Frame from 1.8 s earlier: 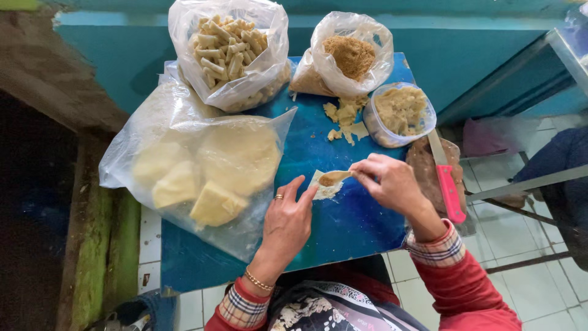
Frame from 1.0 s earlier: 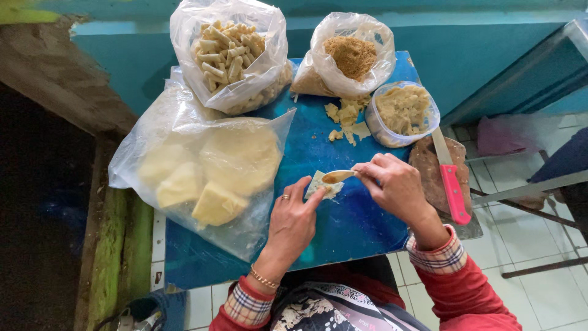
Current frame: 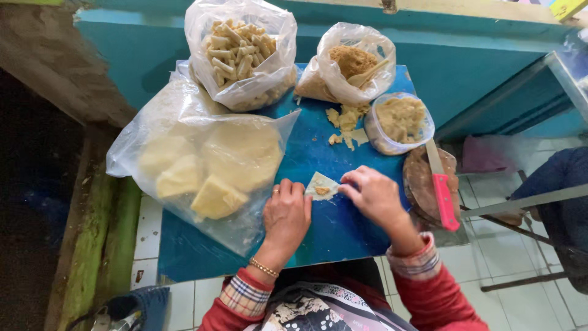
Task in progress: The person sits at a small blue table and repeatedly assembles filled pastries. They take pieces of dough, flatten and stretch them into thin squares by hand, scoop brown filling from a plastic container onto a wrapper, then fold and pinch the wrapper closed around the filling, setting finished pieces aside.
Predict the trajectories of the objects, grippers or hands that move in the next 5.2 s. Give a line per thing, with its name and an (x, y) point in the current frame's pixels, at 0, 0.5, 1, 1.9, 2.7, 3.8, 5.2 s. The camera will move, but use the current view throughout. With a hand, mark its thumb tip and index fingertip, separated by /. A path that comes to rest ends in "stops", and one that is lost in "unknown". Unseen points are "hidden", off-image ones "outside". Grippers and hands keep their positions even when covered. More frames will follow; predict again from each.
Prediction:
small pastry wrapper with brown filling: (322, 188) (321, 183) (320, 178) (316, 175) (318, 172) hidden hidden
clear plastic bag of wrapper stacks: (206, 167) (206, 167) (206, 167) (206, 167) (206, 167) (211, 166) (214, 143)
small stack of cut pastry wrappers: (218, 199) (218, 199) (218, 199) (218, 199) (218, 199) (218, 199) (226, 179)
left hand: (310, 199)/(301, 194) (312, 186)/(306, 185) (317, 192)/(316, 190) (319, 186)/(315, 180) (315, 172)/(314, 172) (200, 215)/(181, 205) (273, 201)/(276, 184)
right hand: (340, 184)/(345, 182) (332, 184)/(334, 178) (326, 198)/(325, 185) (320, 179)/(321, 174) (325, 181)/(321, 171) (269, 157)/(260, 140) (289, 187)/(288, 177)

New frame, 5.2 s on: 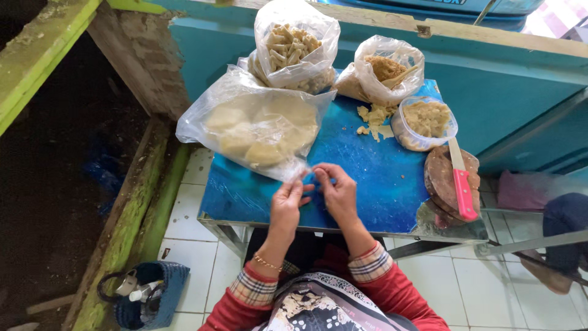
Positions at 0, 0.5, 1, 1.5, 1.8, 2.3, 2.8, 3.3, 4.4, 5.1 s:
clear plastic bag of wrapper stacks: (257, 127) (273, 127) (276, 132) (289, 137) (296, 150) (300, 150) (288, 142) (296, 148) (304, 152) (294, 163)
small stack of cut pastry wrappers: (264, 154) (271, 154) (277, 154) hidden hidden hidden hidden hidden (391, 155) (399, 160)
left hand: (299, 182)/(304, 170) (364, 167)/(368, 160) (315, 191)/(314, 182) (322, 186)/(326, 181) (342, 225)/(348, 217) (359, 203)/(351, 203) (369, 164)/(360, 161) (372, 198)/(364, 196) (354, 206)/(349, 201) (259, 185)/(229, 166)
right hand: (316, 172)/(315, 164) (357, 163)/(356, 156) (352, 158)/(346, 158) (411, 163)/(401, 173) (431, 194)/(409, 196) (353, 209)/(365, 194) (336, 168)/(335, 161) (345, 142)/(341, 128) (384, 157)/(406, 143) (352, 175)/(377, 159)

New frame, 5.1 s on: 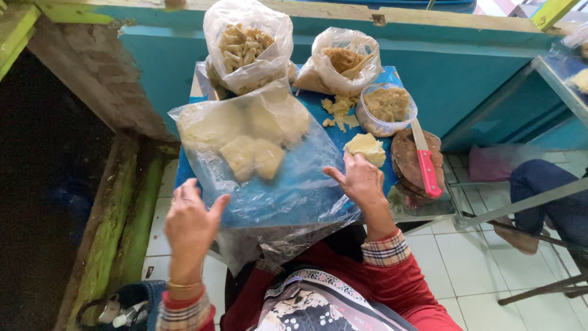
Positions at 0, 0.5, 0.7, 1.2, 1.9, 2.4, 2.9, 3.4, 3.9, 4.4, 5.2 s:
clear plastic bag of wrapper stacks: (262, 165) (262, 158) (258, 155) (247, 142) (208, 130) (207, 138) stops
small stack of cut pastry wrappers: (365, 149) (365, 149) (365, 149) (365, 149) (365, 149) (360, 152) (316, 165) stops
bunch of torn wrapper scraps: (339, 112) (339, 112) (339, 112) (339, 112) (339, 112) (339, 112) (339, 112) (345, 114) (350, 118) (346, 116) (338, 118)
left hand: (229, 192)/(195, 177) (232, 207)/(232, 192) (217, 202)/(218, 192) (185, 175)/(179, 173) (183, 145)/(154, 131) (311, 188)/(312, 175) (304, 159)/(300, 151) (306, 158)/(303, 154) stops
right hand: (324, 170)/(347, 152) (329, 174)/(326, 164) (333, 173)/(332, 169) (322, 187)/(312, 188) (239, 203)/(224, 180) (351, 170)/(363, 137) (318, 187)/(315, 154) (347, 124)/(347, 121) (361, 106)/(350, 103) (359, 102)/(352, 97) (350, 108)/(337, 105)

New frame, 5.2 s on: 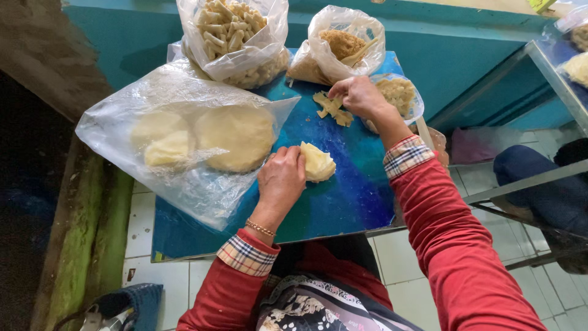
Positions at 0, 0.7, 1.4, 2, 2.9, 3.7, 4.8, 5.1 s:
bunch of torn wrapper scraps: (333, 108) (326, 110) (322, 109) (321, 109) (320, 109) (325, 114) (344, 114) (347, 116)
small torn wrapper piece: hidden hidden hidden hidden hidden (339, 114) (355, 150) (356, 160)
left hand: (303, 156)/(300, 155) (303, 156)/(299, 156) (303, 153)/(299, 154) (301, 153)/(298, 154) (302, 153)/(299, 154) (304, 144)/(302, 130) (339, 120)/(323, 94) (356, 169)/(353, 161)
right hand: (345, 96)/(331, 93) (344, 97)/(333, 92) (338, 88)/(338, 90) (339, 96)/(335, 96) (341, 83)/(341, 80) (344, 110)/(342, 106) (362, 148)/(362, 139) (367, 157)/(361, 154)

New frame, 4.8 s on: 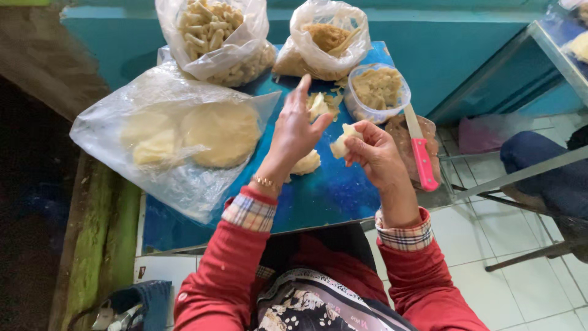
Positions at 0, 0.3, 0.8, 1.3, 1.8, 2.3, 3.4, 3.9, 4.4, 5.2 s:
small stack of cut pastry wrappers: (305, 163) (305, 163) (305, 163) (305, 163) (305, 163) (305, 163) (294, 148) (283, 111) (281, 115) (278, 112)
bunch of torn wrapper scraps: (322, 106) (324, 107) (324, 107) (324, 107) (323, 107) (331, 99) (326, 93) stops
small torn wrapper piece: (345, 142) (347, 152) (352, 185) (381, 173) (365, 183) (366, 181) (360, 176) stops
left hand: (325, 113)/(308, 87) (345, 161)/(343, 153) (344, 197)/(342, 194) (317, 109)/(309, 107) (311, 120)/(295, 94) (327, 86)/(312, 81) (282, 164)/(271, 147) (285, 121)/(285, 112) (271, 143)/(271, 129) (287, 145)/(292, 120)
right hand: (351, 139)/(352, 130) (357, 148)/(351, 146) (355, 178)/(354, 182) (388, 172)/(385, 161) (363, 191)/(370, 181) (365, 185)/(369, 182) (306, 159)/(301, 133) (290, 130)/(286, 102) (285, 115)/(285, 109) (290, 101)/(289, 105)

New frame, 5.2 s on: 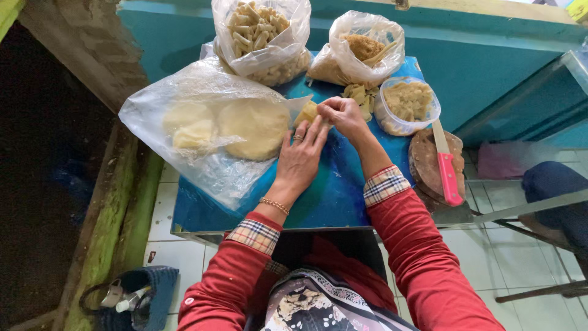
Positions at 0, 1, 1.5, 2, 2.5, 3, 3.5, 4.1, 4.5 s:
thin square pastry wrapper: hidden (336, 174) (346, 185) (329, 181) stops
thin pale pastry wrapper: hidden (326, 166) (333, 187) (296, 180) (339, 204) (339, 217) (333, 202) (339, 202) (339, 202)
left hand: (314, 148)/(321, 125) (328, 169)/(318, 155) (327, 191)/(327, 188) (289, 184)/(289, 180) (333, 216)/(331, 213) (332, 228)/(327, 221) (322, 210)/(314, 209) (321, 213)/(320, 201) (322, 213)/(322, 199)
right hand: (319, 107)/(318, 110) (348, 163)/(339, 162) (362, 184)/(357, 181) (329, 192)/(334, 179) (354, 211)/(344, 207) (350, 219)/(352, 205) (341, 203)/(341, 194) (405, 139)/(409, 128) (411, 132)/(403, 119)

